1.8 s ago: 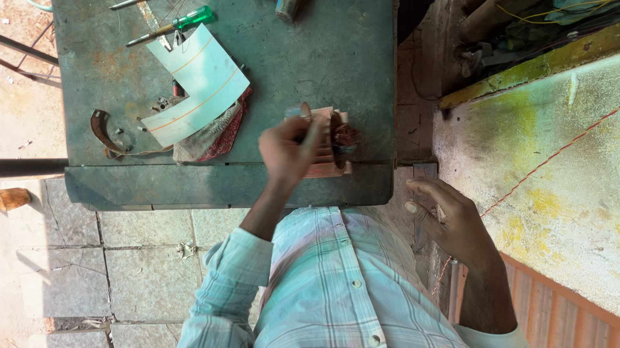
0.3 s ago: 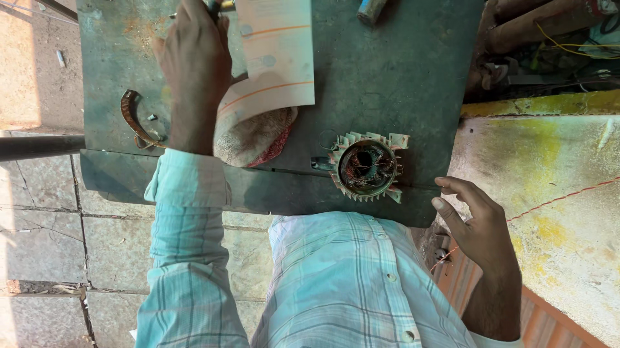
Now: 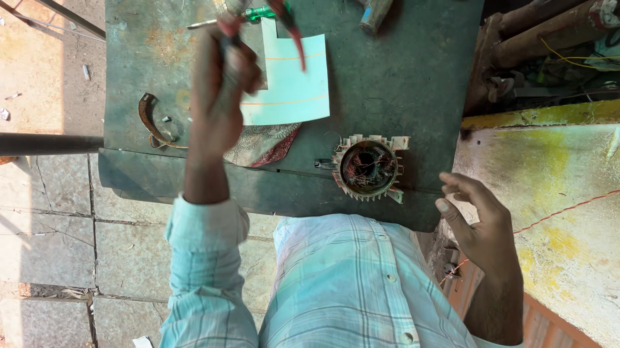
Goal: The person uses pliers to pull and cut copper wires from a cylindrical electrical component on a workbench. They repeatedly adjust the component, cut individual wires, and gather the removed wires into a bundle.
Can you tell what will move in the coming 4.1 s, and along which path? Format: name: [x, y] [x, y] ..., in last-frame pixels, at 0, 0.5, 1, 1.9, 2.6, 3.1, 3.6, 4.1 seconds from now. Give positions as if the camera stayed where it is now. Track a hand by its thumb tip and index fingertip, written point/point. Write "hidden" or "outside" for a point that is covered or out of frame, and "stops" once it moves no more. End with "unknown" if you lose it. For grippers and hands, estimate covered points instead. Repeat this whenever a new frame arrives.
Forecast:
finned motor stator with copper windings: [367, 168] [367, 168] [367, 168] [373, 162] [376, 166] [377, 163] [385, 165] [392, 156]
pliers with red and black handles: [254, 21] [452, 201] [471, 220] [431, 210] [429, 221] [437, 227] [435, 216] [421, 204]
left hand: [238, 53]/[245, 35] [424, 207]/[436, 199] [380, 182]/[375, 159] [350, 152]/[346, 142] [361, 156]/[349, 138] [411, 183]/[402, 175] [397, 191]/[392, 185] [405, 202]/[402, 195]
right hand: [436, 200]/[443, 172] [442, 225]/[424, 194] [483, 235]/[453, 212] [425, 223]/[418, 216] [428, 230]/[424, 226] [433, 238]/[426, 227] [438, 232]/[434, 225] [428, 222]/[419, 217]

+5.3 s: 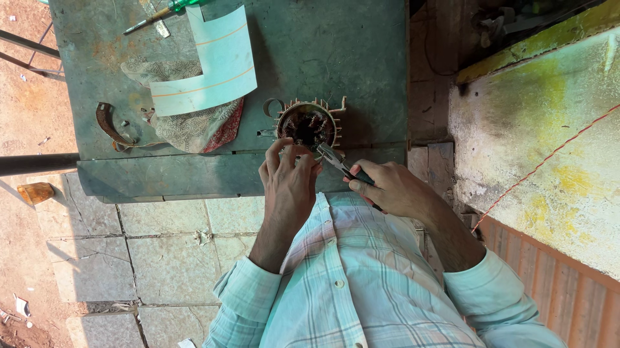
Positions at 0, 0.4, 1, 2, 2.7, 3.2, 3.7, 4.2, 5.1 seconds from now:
finned motor stator with copper windings: [307, 130] [309, 137] [309, 137] [309, 137] [309, 137] [309, 137] [316, 135] [315, 135] [327, 136]
pliers with red and black handles: [347, 169] [376, 181] [405, 177] [368, 221] [397, 196] [415, 175] [418, 165] [432, 159] [391, 105]
left hand: [318, 167]/[314, 165] [286, 185]/[282, 183] [262, 173]/[257, 158] [247, 161]/[253, 165] [272, 168]/[273, 155] [303, 178]/[303, 173] [305, 121]/[299, 106] [324, 104]/[318, 104] [308, 108]/[305, 112]
right hand: [348, 187]/[352, 183] [373, 191]/[374, 193] [397, 186]/[395, 174] [360, 229]/[362, 214] [391, 208]/[390, 193] [409, 187]/[406, 174] [408, 182]/[405, 163] [426, 176]/[425, 168] [395, 130]/[386, 97]

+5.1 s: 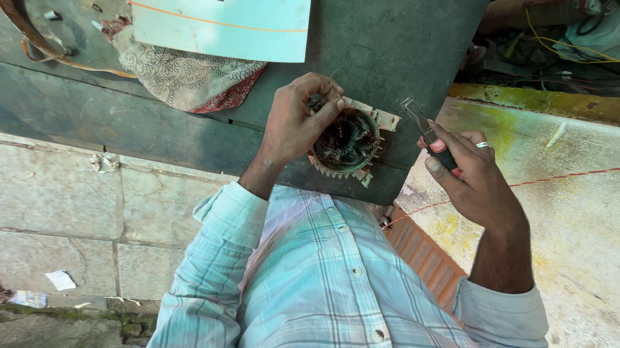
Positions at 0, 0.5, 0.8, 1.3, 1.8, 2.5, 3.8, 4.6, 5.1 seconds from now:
pliers with red and black handles: [429, 136] [421, 136] [425, 103] [365, 96] [359, 97] [370, 105] [407, 128] stops
thin copper wire strand: [334, 85] [333, 97] [330, 104] [322, 99] [327, 89] [329, 87] [390, 215] outside outside
left hand: [340, 102]/[332, 104] [343, 116]/[340, 111] [342, 114]/[342, 108] [345, 101]/[340, 92] [350, 94]/[343, 85] [352, 90]/[345, 80] [379, 196]/[377, 195] [349, 328]/[351, 326] outside
right hand: [424, 163]/[426, 124] [420, 160]/[422, 117] [462, 117]/[423, 94] [400, 100]/[363, 82] [380, 109]/[361, 86] [391, 115]/[367, 101] [443, 149]/[447, 123] [440, 327]/[445, 324] outside

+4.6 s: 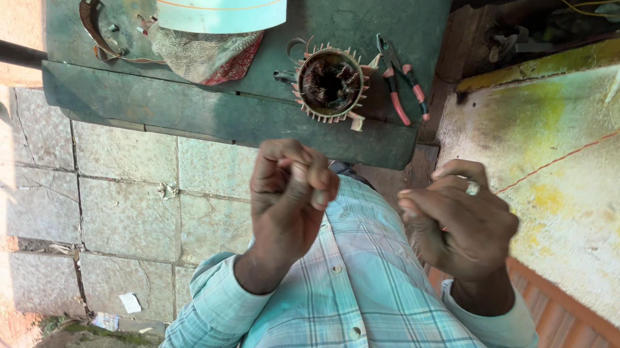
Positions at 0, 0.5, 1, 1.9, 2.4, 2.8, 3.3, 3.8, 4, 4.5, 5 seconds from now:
pliers with red and black handles: [398, 75] [398, 75] [398, 75] [398, 75] [398, 75] [398, 75] [393, 79] [396, 81] [403, 77] [397, 92] [401, 96]
thin copper wire strand: [308, 166] [119, 299] [203, 294] [413, 139] [447, 67] [412, 22] stops
left hand: [300, 170]/[301, 167] [176, 268]/[182, 262] [238, 272]/[244, 263] [373, 154]/[374, 150] [342, 118]/[324, 103] [340, 124]/[336, 130] [370, 133]/[365, 126] [375, 130]/[368, 122] [360, 95]/[353, 96] [360, 41]/[346, 44] [357, 55]/[358, 38]
right hand: [403, 194]/[409, 193] [288, 332]/[307, 290] [273, 259]/[271, 263] [412, 172]/[414, 156] [444, 86]/[442, 86] [417, 53]/[414, 43] [385, 116]/[399, 89] [401, 115]/[405, 89] [406, 113]/[400, 98] [391, 126]/[392, 110] [389, 130]/[390, 111]

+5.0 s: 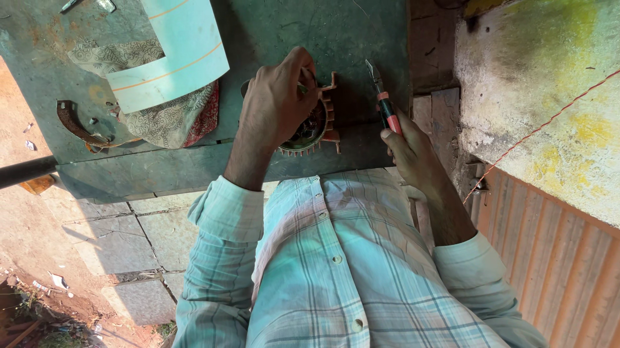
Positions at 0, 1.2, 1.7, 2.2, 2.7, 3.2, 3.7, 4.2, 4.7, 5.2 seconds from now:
pliers with red and black handles: [384, 98] [389, 100] [392, 101] [390, 102] [391, 102] [403, 109] [400, 115] [394, 147] [356, 152] [331, 138]
left hand: [316, 85]/[308, 70] [304, 89]/[307, 84] [304, 127]/[299, 130] [312, 82]/[307, 81] [316, 97]/[311, 90] [310, 105]/[309, 96] [320, 94]/[316, 87] [322, 103]/[323, 93] [326, 91]/[324, 83] [330, 83]/[333, 71]
right hand: [385, 132]/[384, 105] [390, 132]/[387, 105] [392, 133]/[388, 99] [392, 135]/[385, 108] [393, 134]/[387, 105] [398, 157]/[394, 109] [381, 164]/[387, 119] [380, 171]/[373, 147] [374, 190]/[367, 145] [371, 171]/[365, 129]

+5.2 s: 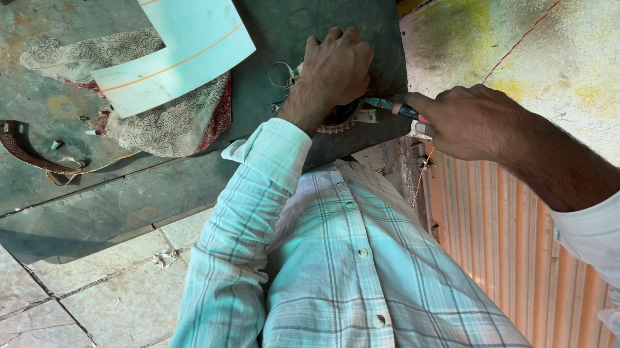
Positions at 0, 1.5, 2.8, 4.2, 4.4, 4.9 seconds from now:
finned motor stator with copper windings: [334, 99] [359, 93] [328, 103] [338, 100] [335, 101] [339, 100]
pliers with red and black handles: [397, 109] [419, 129] [417, 111] [419, 108] [421, 105] [387, 61]
left hand: [359, 71]/[359, 60] [386, 95]/[374, 99] [358, 112]/[354, 117] [366, 114]/[361, 114] [362, 110]/[357, 110] [368, 110]/[362, 107]
right hand: [437, 131]/[414, 100] [421, 150]/[418, 124] [427, 129]/[415, 107] [430, 124]/[416, 103] [431, 122]/[417, 99] [407, 77]/[387, 43]

